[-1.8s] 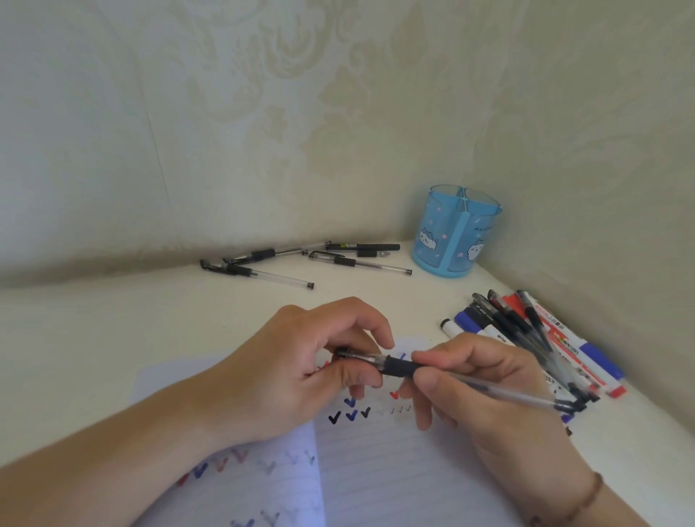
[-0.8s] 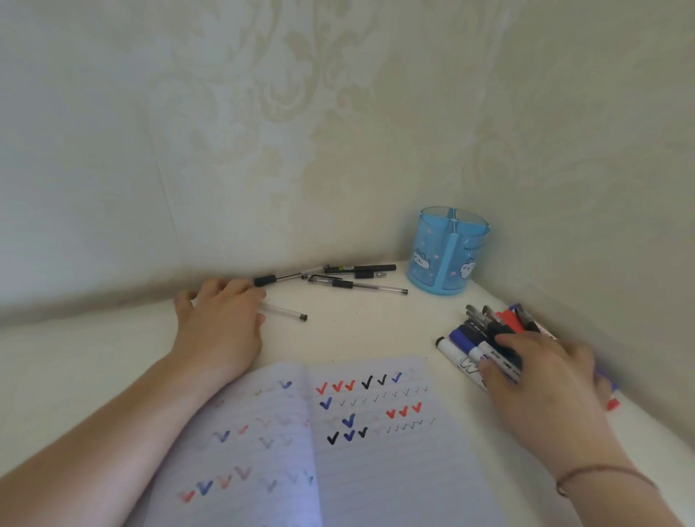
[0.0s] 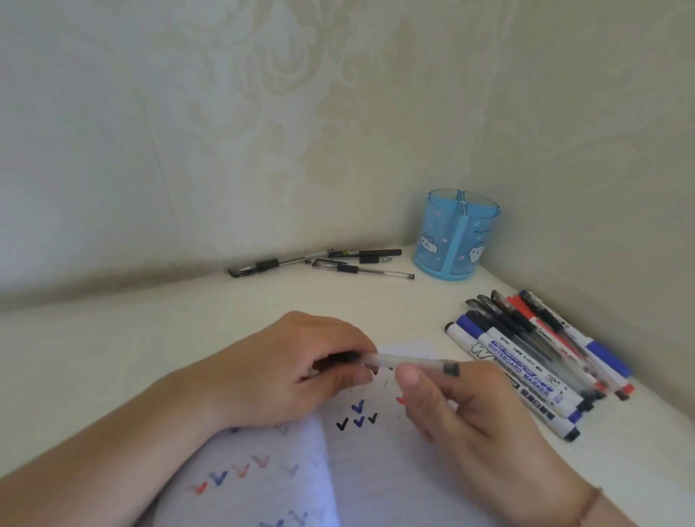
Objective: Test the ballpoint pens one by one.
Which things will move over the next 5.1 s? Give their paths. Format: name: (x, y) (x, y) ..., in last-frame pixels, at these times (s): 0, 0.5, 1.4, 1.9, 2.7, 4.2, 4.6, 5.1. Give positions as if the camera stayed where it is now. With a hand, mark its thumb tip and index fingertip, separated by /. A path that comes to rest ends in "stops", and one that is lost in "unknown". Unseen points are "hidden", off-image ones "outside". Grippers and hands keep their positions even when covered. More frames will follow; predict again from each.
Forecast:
clear gel pen with black grip and cap: (386, 361) (390, 400) (477, 369) (417, 406) (440, 386) (499, 292) (544, 343) hidden
left hand: (375, 365)/(379, 361) (370, 392)/(399, 378) (290, 333)/(350, 293) (332, 344)/(384, 326) (348, 342)/(372, 332) (367, 369)/(374, 294) (359, 365)/(365, 321) (350, 345)/(344, 334)
right hand: (389, 372)/(392, 438) (393, 380)/(441, 427) (407, 340)/(409, 383) (344, 402)/(383, 425) (368, 370)/(397, 396) (574, 267)/(484, 283) (524, 336)/(526, 323) (410, 275)/(407, 266)

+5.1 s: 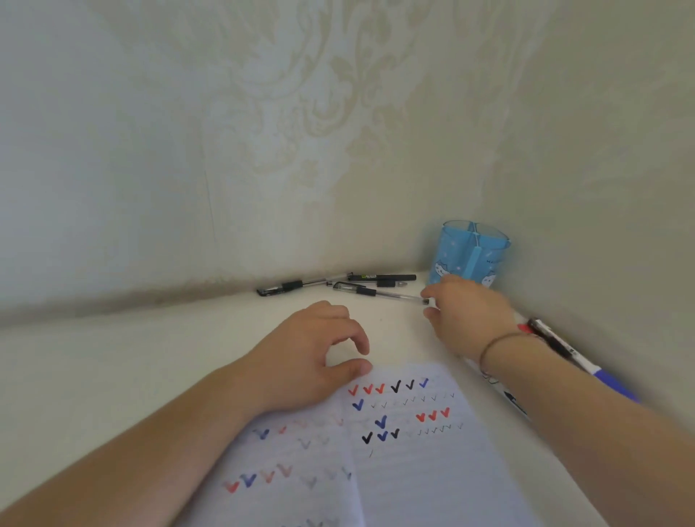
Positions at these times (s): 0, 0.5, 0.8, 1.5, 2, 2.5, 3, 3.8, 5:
clear gel pen with black grip and cap: (383, 293) (378, 296) (437, 370) (459, 389) (454, 399) (454, 401) (478, 373) (442, 372) (546, 350)
left hand: (373, 363)/(367, 353) (359, 308)/(352, 279) (394, 359)/(393, 368) (374, 349)/(384, 364) (371, 360)/(382, 344) (384, 361)/(394, 337) (385, 352)/(398, 304) (387, 359)/(410, 299) (385, 374)/(383, 344)
right hand: (426, 299)/(423, 291) (423, 287)/(423, 289) (401, 369)/(411, 364) (417, 377)/(391, 371) (384, 412)/(426, 428) (388, 418)/(425, 427) (400, 371)/(416, 382) (404, 372)/(409, 378) (507, 365)/(515, 342)

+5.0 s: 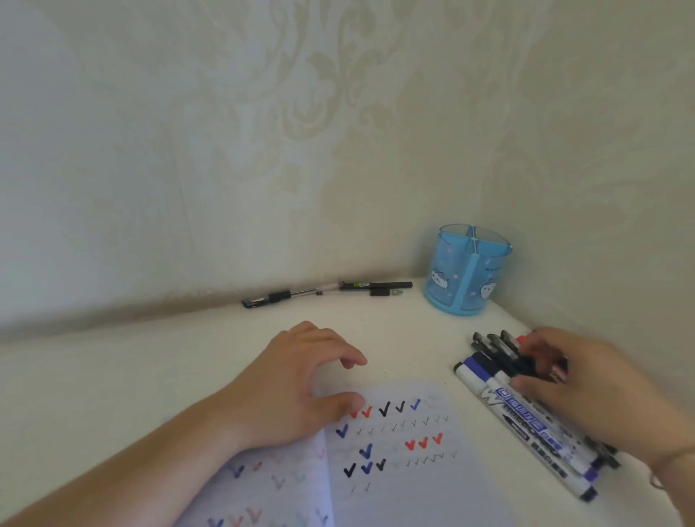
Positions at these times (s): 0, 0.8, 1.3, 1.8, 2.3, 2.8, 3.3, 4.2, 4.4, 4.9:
clear gel pen with black grip and cap: (292, 294) (293, 293) (393, 364) (436, 444) (460, 431) (457, 433) (470, 407) (447, 414) (458, 412) (536, 377)
capless clear pen with black grip: (359, 292) (359, 292) (359, 292) (359, 292) (359, 292) (359, 292) (359, 292) (359, 292) (359, 292) (358, 373)
left hand: (371, 399)/(371, 363) (354, 366)/(350, 336) (378, 377)/(370, 381) (394, 427)/(402, 430) (367, 374)/(387, 339) (375, 390)/(374, 370) (370, 387)/(378, 367) (381, 408)/(387, 379) (389, 412)/(392, 360) (346, 361)/(344, 359)
right hand: (507, 385)/(516, 360) (344, 284)/(345, 282) (458, 346)/(452, 342) (397, 426)/(405, 432) (381, 430)/(431, 453) (388, 438)/(434, 456) (432, 404)/(430, 397) (409, 417)/(410, 419) (400, 418)/(412, 414) (522, 419)/(493, 340)

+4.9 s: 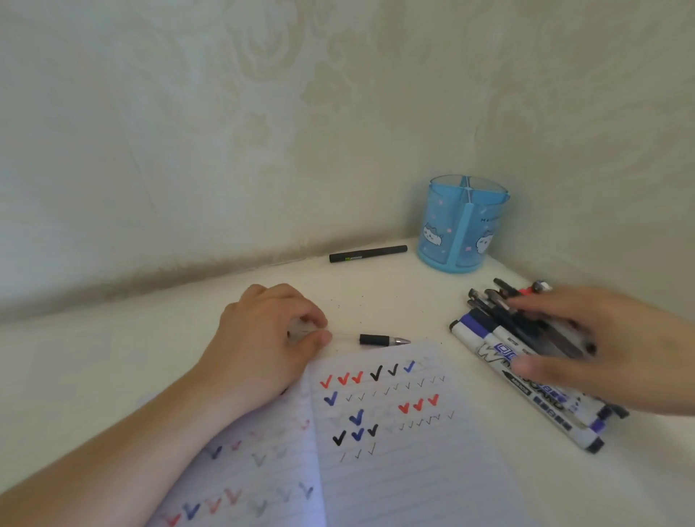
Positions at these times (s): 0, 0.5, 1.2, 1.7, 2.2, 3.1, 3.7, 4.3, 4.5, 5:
capless clear pen with black grip: (347, 338) (378, 355) (462, 385) (466, 368) hidden hidden hidden hidden hidden hidden
solid black pen: (368, 253) (368, 253) (368, 253) (368, 253) (368, 253) (368, 253) (368, 253) (362, 256) (383, 256) (405, 350)
left hand: (333, 326)/(331, 325) (372, 351)/(369, 332) (348, 347)/(351, 343) (349, 350)/(351, 345) (87, 408)/(87, 405) outside (231, 279)/(229, 275) (350, 250)/(347, 249) (361, 259)/(365, 261) (376, 368)/(374, 357)
right hand: (523, 372)/(491, 293) (389, 390)/(387, 345) (380, 388)/(436, 410) (385, 363)/(440, 395) unknown

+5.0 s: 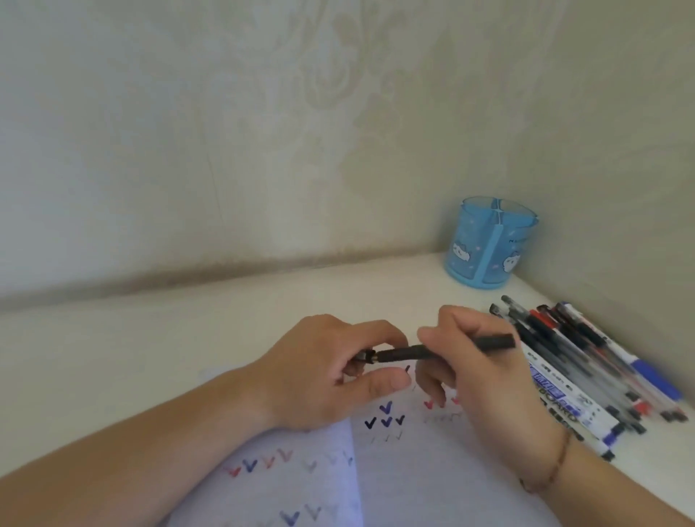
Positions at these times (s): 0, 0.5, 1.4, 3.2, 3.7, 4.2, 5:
solid black pen: (434, 350) (495, 391) (493, 384) hidden outside hidden hidden
blue and white notebook: (356, 451) (356, 451) (356, 451) (356, 451) (356, 451) (356, 451) (423, 489)
left hand: (409, 362)/(406, 354) (364, 358)/(371, 363) (364, 353)/(401, 346) outside outside outside (308, 216)/(356, 274)
right hand: (416, 327)/(458, 361) (407, 391)/(447, 409) (413, 392)/(440, 388) unknown

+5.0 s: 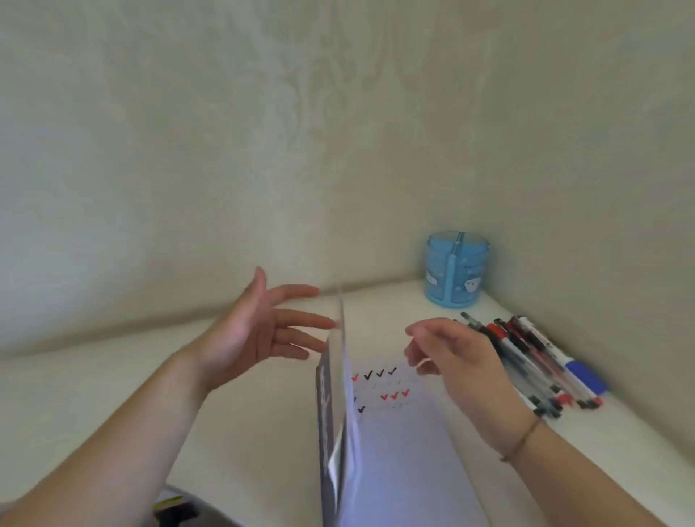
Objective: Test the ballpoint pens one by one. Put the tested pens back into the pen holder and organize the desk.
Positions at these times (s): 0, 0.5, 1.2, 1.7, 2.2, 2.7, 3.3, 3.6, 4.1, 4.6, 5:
blue and white notebook: (350, 435) (336, 406) (247, 339) (246, 330) stops
blue pen holder: (455, 269) (455, 269) (440, 254) (385, 348) (388, 364) (388, 365) (389, 365) (387, 364) (389, 362) (388, 366) (390, 369)
white marker with black ends: hidden (474, 387) (474, 387) (474, 387) (450, 340) (441, 296) (385, 295) stops
white marker with black cap: hidden hidden (497, 375) (497, 375) (497, 375) (497, 375) (497, 375) (488, 381) (462, 321) (398, 303) (398, 303)
white marker with blue cap: hidden hidden (474, 363) (474, 363) (474, 363) (474, 363) (474, 363) (474, 363) (474, 363) (474, 363) (469, 344)
left hand: (275, 267)/(323, 300) (365, 423)/(386, 366) (292, 325)/(281, 332) (363, 283)/(386, 286) (353, 290)/(399, 303) (360, 292)/(398, 301) (350, 290)/(386, 297) (358, 289)/(388, 298) (367, 288)/(391, 291) (361, 285)/(388, 291) (353, 282)/(389, 297)
right hand: (413, 334)/(404, 339) (458, 311)/(461, 300) (451, 273)/(460, 259) (441, 360)/(425, 305) (452, 332)/(445, 293) (440, 306)/(468, 255) (519, 336)/(517, 339) (465, 339)/(467, 340) (449, 307)/(446, 267) (448, 301)/(442, 282) (465, 315)/(447, 292)

